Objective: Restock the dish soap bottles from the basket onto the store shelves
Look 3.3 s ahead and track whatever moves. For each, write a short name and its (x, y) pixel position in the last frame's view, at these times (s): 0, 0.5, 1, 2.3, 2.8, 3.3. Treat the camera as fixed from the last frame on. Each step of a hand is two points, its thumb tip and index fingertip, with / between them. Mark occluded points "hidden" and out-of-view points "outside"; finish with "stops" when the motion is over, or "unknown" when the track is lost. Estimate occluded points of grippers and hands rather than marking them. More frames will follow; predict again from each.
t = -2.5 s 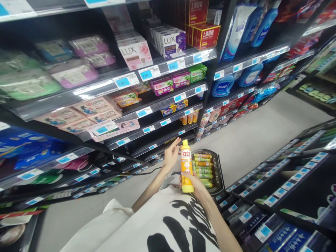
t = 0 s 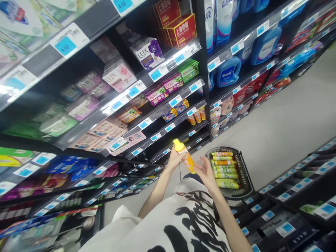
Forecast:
orange dish soap bottle with yellow cap: (185, 156) (182, 141) (181, 130) (175, 123) (176, 115) (177, 113)
left hand: (187, 153)/(182, 146) (182, 141)/(177, 139) (181, 128)/(176, 125) (180, 128)/(175, 124) (180, 120)/(175, 116) (181, 121)/(176, 117)

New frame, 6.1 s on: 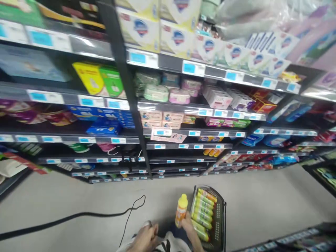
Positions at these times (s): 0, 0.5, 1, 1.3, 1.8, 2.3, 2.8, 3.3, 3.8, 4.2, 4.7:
orange dish soap bottle with yellow cap: hidden (125, 231) (131, 249) outside outside outside outside outside outside outside outside
left hand: (156, 239)/(159, 235) (135, 230)/(137, 222) (140, 243)/(143, 231) outside/(149, 246) outside/(145, 248) (137, 251)/(141, 242) outside/(143, 245) outside/(140, 249) (136, 251)/(140, 248) outside/(141, 249) (137, 250)/(141, 246)

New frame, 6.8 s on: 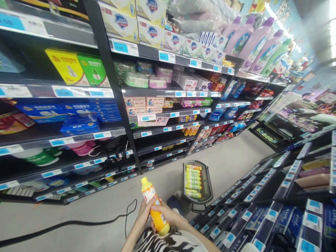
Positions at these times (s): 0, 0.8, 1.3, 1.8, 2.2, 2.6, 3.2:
orange dish soap bottle with yellow cap: (155, 206) (155, 206) (161, 199) (166, 189) (170, 194) (171, 194) (178, 190)
right hand: (152, 208)/(150, 214) (152, 209)/(152, 214) (161, 197)/(157, 203) (161, 194)/(160, 194) (167, 189)/(169, 187) (168, 188)/(170, 187) (171, 191)/(174, 188)

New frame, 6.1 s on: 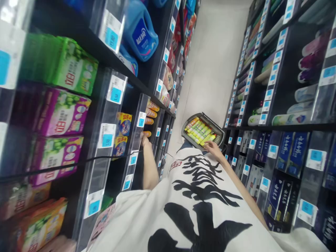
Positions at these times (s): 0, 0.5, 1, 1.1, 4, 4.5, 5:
right hand: (204, 146)/(204, 144) (206, 153)/(206, 152) (208, 155)/(208, 154) (209, 155)/(209, 154) unknown

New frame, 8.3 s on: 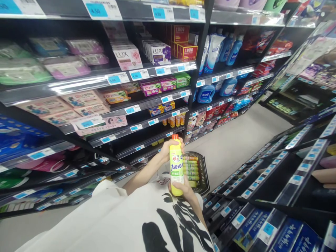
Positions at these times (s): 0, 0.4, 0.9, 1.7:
left hand: (178, 142)/(181, 141) (177, 142)/(179, 141) (180, 144)/(180, 142) (184, 146)/(182, 142)

